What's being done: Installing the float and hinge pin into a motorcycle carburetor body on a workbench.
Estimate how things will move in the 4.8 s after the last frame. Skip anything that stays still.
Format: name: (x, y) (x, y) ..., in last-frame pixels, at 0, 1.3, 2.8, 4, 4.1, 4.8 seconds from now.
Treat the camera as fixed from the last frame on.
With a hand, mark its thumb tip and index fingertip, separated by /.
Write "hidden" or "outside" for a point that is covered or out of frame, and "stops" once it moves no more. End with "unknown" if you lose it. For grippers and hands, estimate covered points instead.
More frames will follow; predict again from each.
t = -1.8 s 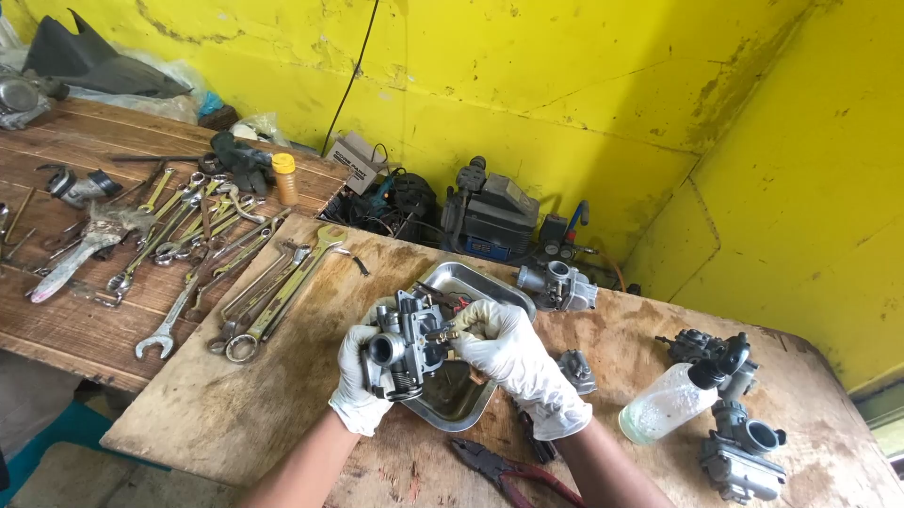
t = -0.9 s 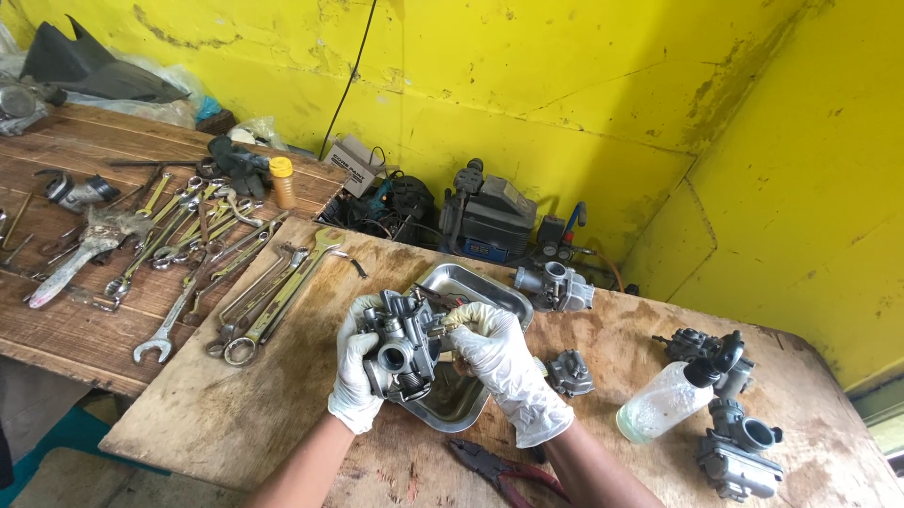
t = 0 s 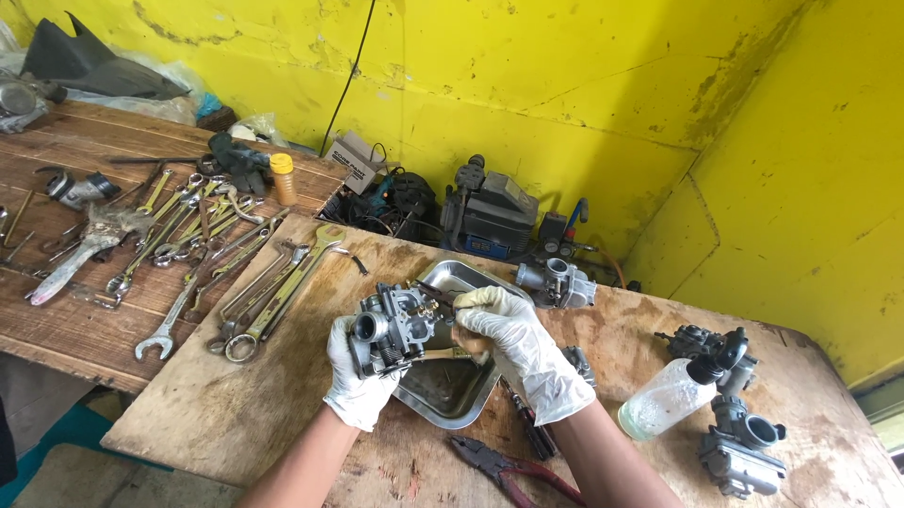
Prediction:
tan twin-lobed carburetor float: (470, 333) (472, 301) (470, 315) (465, 314) (476, 314) (467, 313)
left hand: (367, 316)/(366, 326) (376, 310)/(381, 317) stops
right hand: (452, 316)/(459, 306) (466, 297)/(472, 280) (449, 311)/(459, 293) (457, 314)/(458, 292) (467, 312)/(465, 292) (462, 324)/(462, 297)

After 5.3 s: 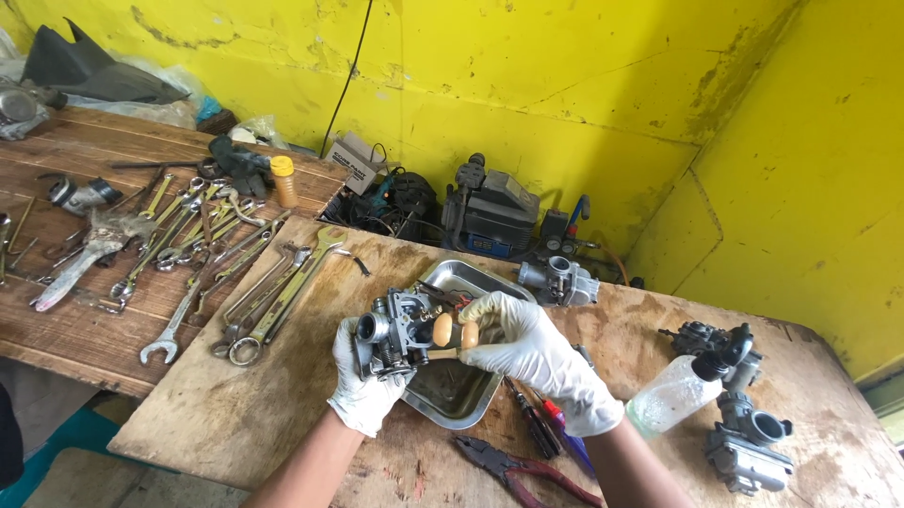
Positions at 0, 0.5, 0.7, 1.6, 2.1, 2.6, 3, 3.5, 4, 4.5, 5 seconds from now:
open metal carburetor body: (393, 332) (392, 336) (396, 342) (391, 353) stops
tan twin-lobed carburetor float: (455, 333) (453, 325) (456, 331) (457, 346) (463, 349) (461, 354) (466, 343) (471, 328) (472, 324) (476, 324) (479, 328)
left hand: (348, 316)/(399, 306) (350, 312)/(399, 299) (365, 307)/(413, 298) (334, 355)/(376, 344) (332, 360)/(373, 348) (336, 366)/(375, 353) (332, 371)/(371, 356) (339, 375)/(374, 360) (342, 376)/(376, 360) stops
right hand: (460, 357)/(467, 337) (449, 355)/(469, 320) (448, 361)/(472, 334) (450, 372)/(475, 346) (455, 376)/(480, 351) (453, 376)/(480, 354) (461, 369)/(483, 344) (486, 342)/(469, 346) (487, 338)/(468, 342) (491, 336)/(480, 335) (475, 351)/(472, 343)

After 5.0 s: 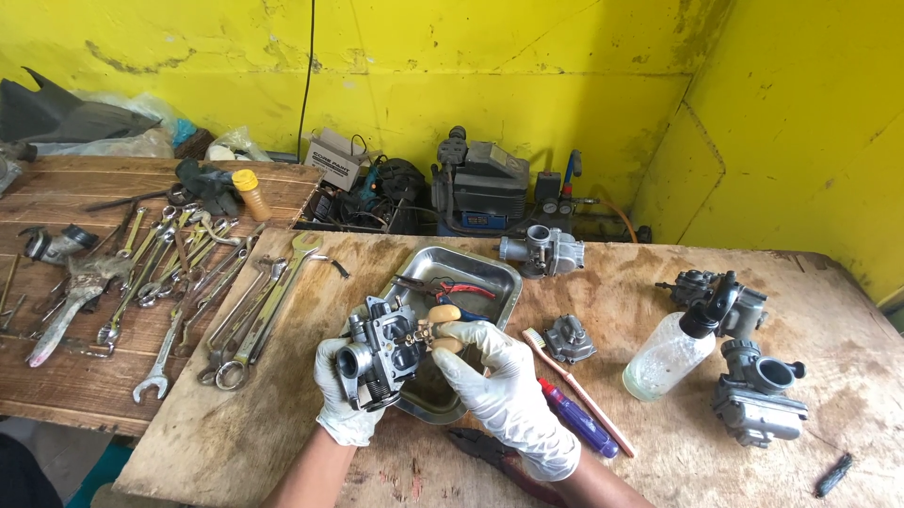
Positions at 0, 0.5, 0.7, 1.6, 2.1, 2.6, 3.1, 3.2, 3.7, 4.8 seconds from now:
open metal carburetor body: (377, 353) (379, 353) (380, 353) (382, 353) (382, 353) (382, 352) (384, 350) (383, 353) (397, 368) (413, 359)
tan twin-lobed carburetor float: (444, 327) (451, 323) (448, 324) (444, 325) (441, 326) (464, 314) (475, 332) (467, 335) hidden hidden
left hand: (335, 392)/(365, 368) (335, 392)/(363, 366) (335, 391)/(362, 366) (337, 393)/(359, 367) (339, 394)/(359, 368) (339, 396)/(357, 370) (335, 402)/(352, 374) (346, 374)/(363, 346) (367, 351)/(381, 322) (383, 345)/(385, 327)
right hand: (441, 353)/(438, 344) (450, 342)/(448, 326) (449, 350)/(443, 328) (442, 351)/(440, 331) (443, 354)/(435, 338) (471, 334)/(460, 326) (457, 333)/(460, 332) (449, 337)/(444, 334) (451, 349)/(442, 346) (472, 320)/(472, 334)

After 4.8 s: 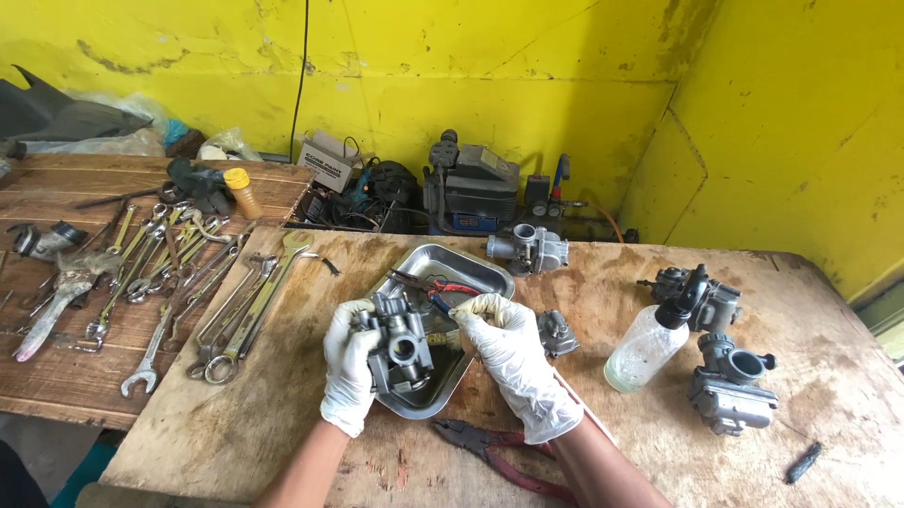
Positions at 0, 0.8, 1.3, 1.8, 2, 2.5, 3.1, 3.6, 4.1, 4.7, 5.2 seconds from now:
open metal carburetor body: (400, 343) (429, 345) (435, 348) (405, 351) stops
tan twin-lobed carburetor float: hidden hidden hidden (459, 310) (457, 292) (454, 293) (456, 299) (457, 312) (416, 279) (421, 281) (425, 283)
left hand: (372, 334)/(374, 317) (412, 334)/(398, 301) (425, 335)/(400, 299) (458, 337)/(443, 296) (467, 324)/(447, 279) (449, 304)/(444, 274) (444, 309)/(441, 276) (459, 318)/(456, 291) (423, 288)/(417, 276) (423, 292)/(415, 278) (427, 294)/(417, 271)
right hand: (457, 309)/(458, 322) (460, 308)/(459, 317) (456, 313)/(454, 314) (452, 288)/(453, 296) (450, 270)/(450, 273) (468, 266)/(471, 265) (471, 282)/(475, 282) (466, 282)/(472, 280) (458, 305)/(464, 301) (443, 310)/(443, 309) (443, 316)/(441, 315)

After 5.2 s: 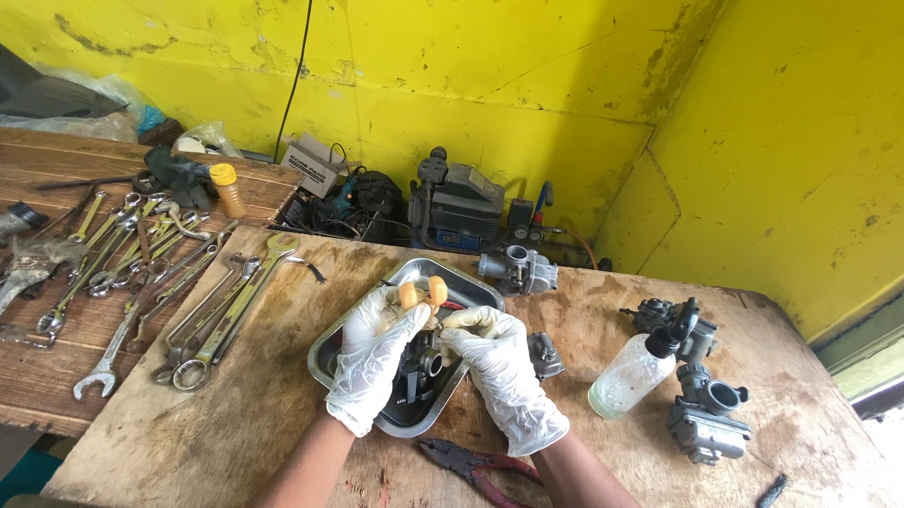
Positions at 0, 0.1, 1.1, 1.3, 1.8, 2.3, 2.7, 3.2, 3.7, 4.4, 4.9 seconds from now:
tan twin-lobed carburetor float: (424, 296) (424, 296) (430, 300) (431, 299) (435, 301) (441, 311) (440, 320) stops
left hand: (426, 308)/(416, 284) (426, 309)/(416, 285) (433, 309)/(431, 294) (422, 304)/(429, 289) (426, 309)/(431, 294) (435, 317)/(442, 310) (440, 321)/(448, 319) (445, 322)/(453, 331) (445, 317)/(455, 322) (444, 318)/(455, 330) (442, 318)/(456, 333)
right hand: (442, 332)/(440, 330) (442, 331)/(440, 329) (448, 321)/(445, 326) (448, 322)/(446, 323) (454, 324)/(447, 322) (457, 323)/(454, 324) (451, 338)/(451, 346) (449, 339)/(446, 344) (448, 341)/(441, 342) stops

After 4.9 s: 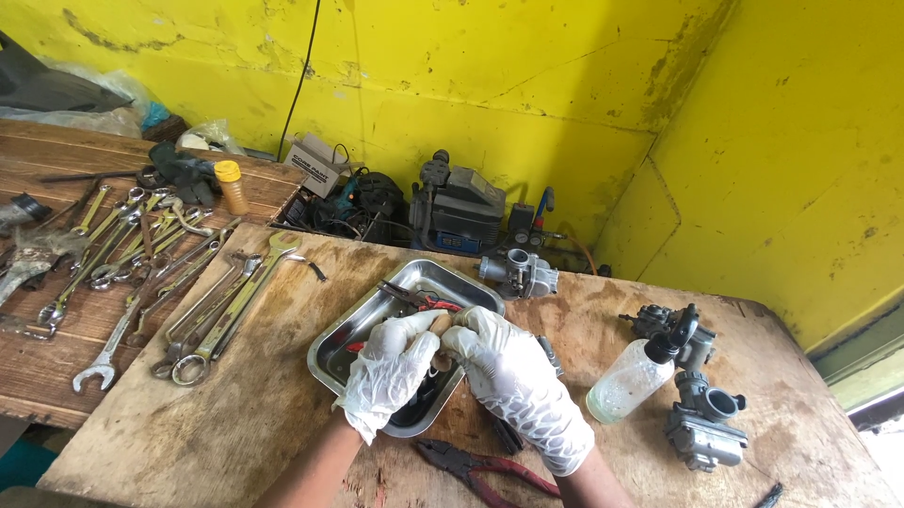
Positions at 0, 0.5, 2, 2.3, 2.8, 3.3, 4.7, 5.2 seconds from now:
left hand: (445, 321)/(459, 336) (437, 332)/(446, 315) (441, 335)/(451, 316) (442, 337)/(454, 316) (441, 349)/(455, 332) (439, 347)/(452, 325) (441, 345)/(452, 315) (440, 338)/(450, 311)
right hand: (456, 342)/(438, 343) (449, 351)/(443, 348) (459, 349)/(453, 338) (463, 346)/(452, 342) (448, 354)/(446, 343) (451, 350)/(446, 343) (451, 346)/(447, 347) (442, 365)/(437, 342)

